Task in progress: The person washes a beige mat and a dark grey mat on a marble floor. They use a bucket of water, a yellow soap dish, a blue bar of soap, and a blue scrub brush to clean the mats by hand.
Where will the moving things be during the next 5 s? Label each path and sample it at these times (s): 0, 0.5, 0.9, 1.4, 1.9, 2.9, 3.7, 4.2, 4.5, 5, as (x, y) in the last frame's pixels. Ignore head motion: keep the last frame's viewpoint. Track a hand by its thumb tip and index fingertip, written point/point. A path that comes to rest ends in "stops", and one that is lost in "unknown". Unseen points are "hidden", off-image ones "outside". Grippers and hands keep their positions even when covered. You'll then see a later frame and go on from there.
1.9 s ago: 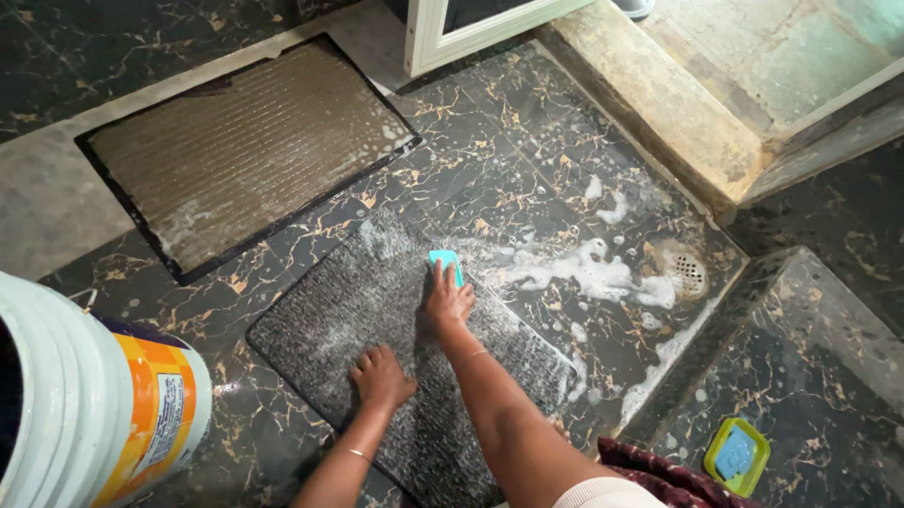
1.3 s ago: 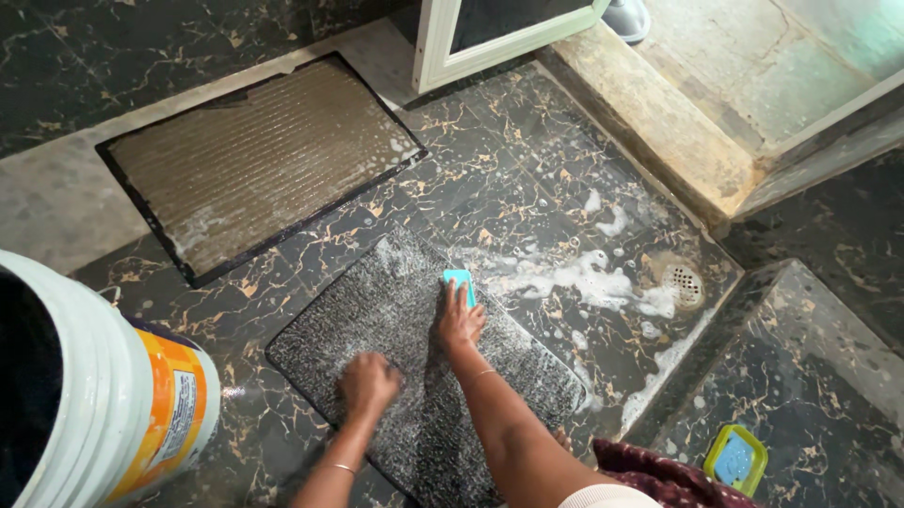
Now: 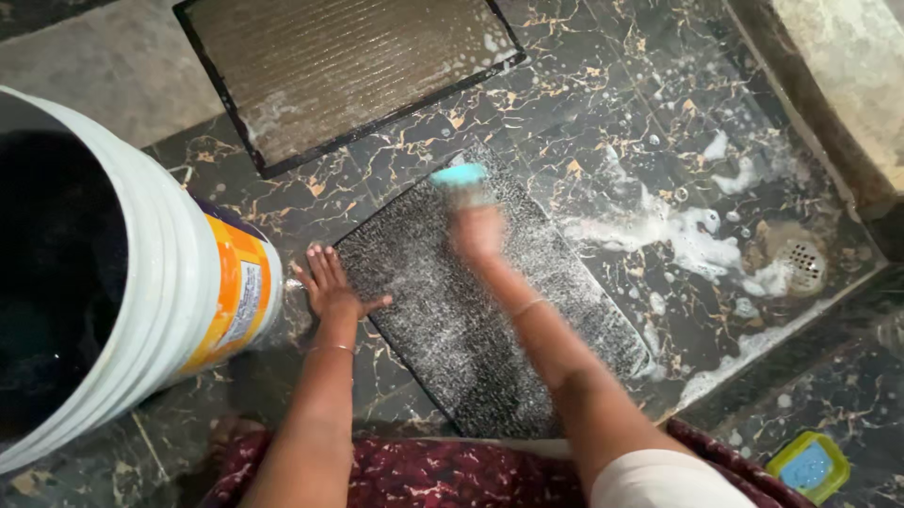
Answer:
dark grey mat: (487, 299) (485, 296) (486, 299) (485, 301) (475, 314) (473, 312) (469, 245) (458, 226) stops
blue scrub brush: (462, 183) (592, 178) (383, 235) (579, 207) (563, 252) (567, 276) (467, 134) (469, 246) stops
left hand: (393, 302)/(328, 249) (388, 308)/(326, 250) (386, 309)/(322, 250) (392, 305)/(329, 248) (383, 294)/(346, 238) (388, 248)/(355, 244) (392, 327)/(370, 336) (402, 326)/(380, 335) (398, 327)/(377, 336) (395, 330)/(367, 336)
right hand: (472, 208)/(457, 176) (562, 197)/(589, 159) (389, 275)/(375, 242) (560, 222)/(572, 192) (547, 268)/(561, 238) (558, 279)/(561, 281) (471, 167)/(496, 126) (454, 270)/(466, 234) (457, 271)/(466, 237) (463, 271)/(469, 233)

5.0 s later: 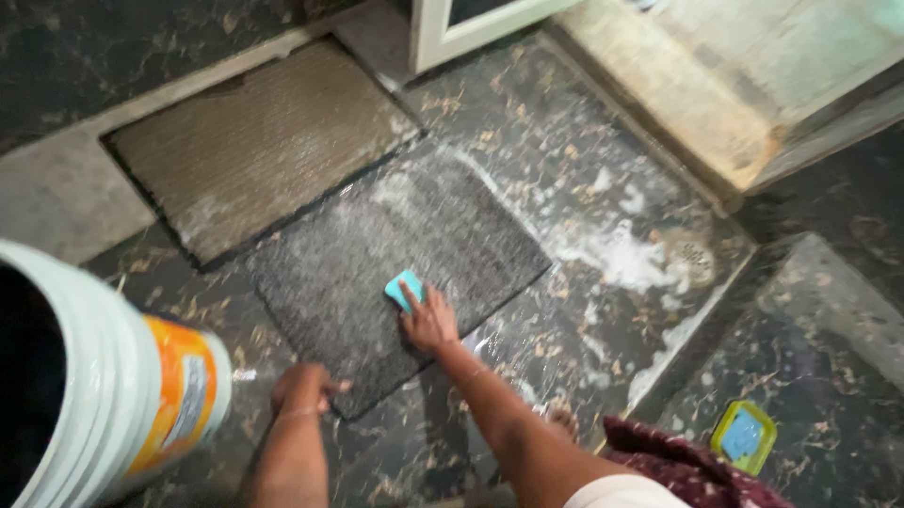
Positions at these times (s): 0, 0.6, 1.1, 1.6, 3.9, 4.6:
dark grey mat: (395, 272) (393, 255) (392, 250) (400, 257) (411, 293) (422, 318)
blue scrub brush: (407, 291) (423, 301) (331, 339) (476, 241) (409, 239) (288, 372)
left hand: (348, 390)/(320, 403) (342, 380)/(302, 379) (345, 369)/(316, 373) (354, 377)/(327, 385) (321, 346)/(302, 369) (301, 404)/(288, 412)
right hand: (403, 314)/(402, 277) (430, 323)/(412, 301) (347, 356)/(326, 334) (461, 262)/(458, 236) (405, 252)/(408, 245) (298, 393)/(270, 371)

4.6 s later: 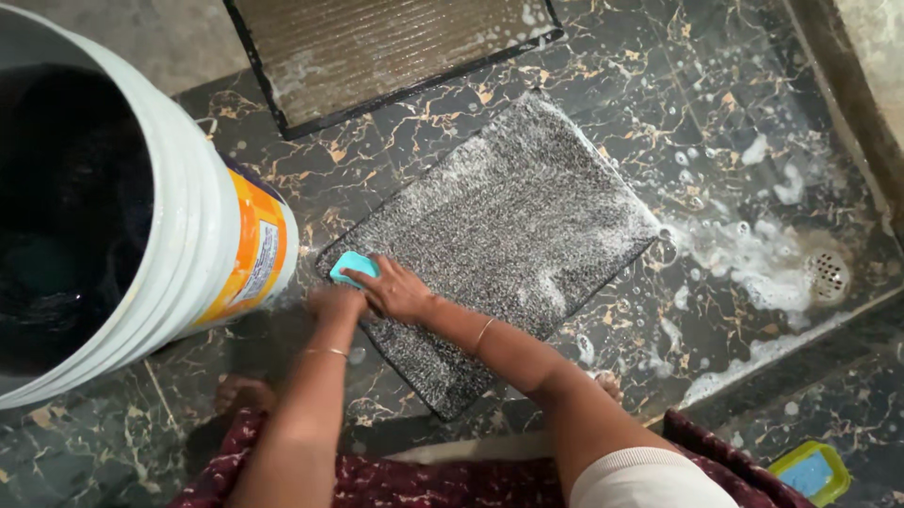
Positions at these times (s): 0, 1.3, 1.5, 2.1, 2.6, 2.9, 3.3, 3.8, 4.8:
dark grey mat: (490, 251) (478, 254) (477, 254) (467, 255) (468, 255) (467, 257) (466, 256) (470, 251) (474, 267)
blue scrub brush: (356, 271) (503, 138) (653, 177) (623, 193) (456, 194) (678, 211) (478, 313) (542, 224) (434, 162)
left hand: (356, 299)/(343, 302) (407, 266)/(369, 233) (419, 272)/(367, 228) (434, 283)/(380, 220) (433, 285)/(373, 221) (436, 283)/(374, 219) (434, 287)/(374, 223) (436, 282)/(377, 217) (440, 275)/(401, 205)
right hand: (361, 293)/(340, 266) (497, 166)/(489, 139) (619, 167)/(639, 149) (610, 205)/(626, 182) (460, 221)/(447, 198) (641, 205)/(660, 194) (482, 335)/(464, 316) (528, 249)/(530, 224) (438, 182)/(436, 163)

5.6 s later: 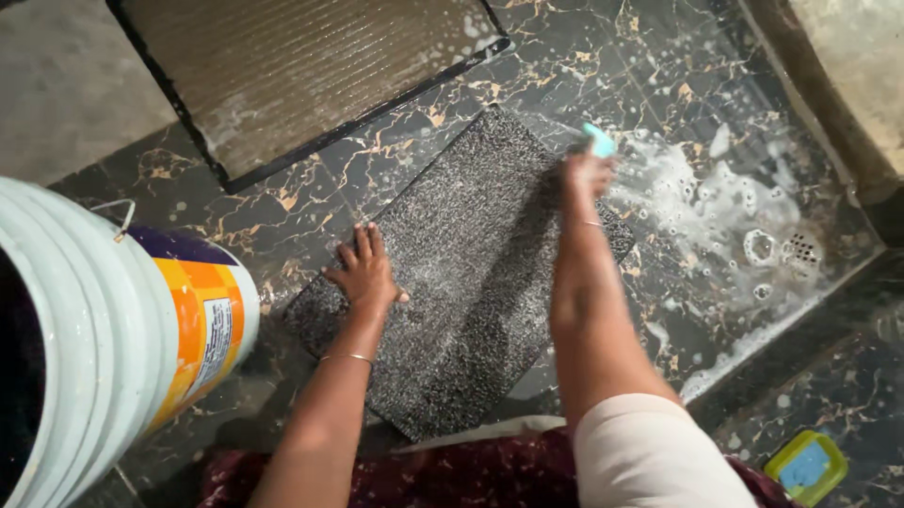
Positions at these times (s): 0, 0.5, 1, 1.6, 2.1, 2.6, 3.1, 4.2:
dark grey mat: (459, 274) (472, 294) (477, 298) (465, 126) (429, 193) stops
blue scrub brush: (597, 143) (424, 206) (450, 188) (629, 37) (522, 181) (468, 233) (388, 292) (466, 178)
left hand: (407, 301)/(369, 225) (382, 268)/(388, 243) (350, 292)/(345, 287) (347, 227)/(361, 207) (415, 322)/(408, 299) (383, 341)/(334, 256) (386, 338)/(317, 259) (385, 340)/(313, 262)
right hand: (587, 136)/(622, 157) (425, 220)/(430, 171) (451, 209)/(468, 174) (604, 56)/outside (504, 204)/(534, 186) (486, 264)/(461, 243) (404, 307)/(386, 287) (457, 204)/(460, 171)

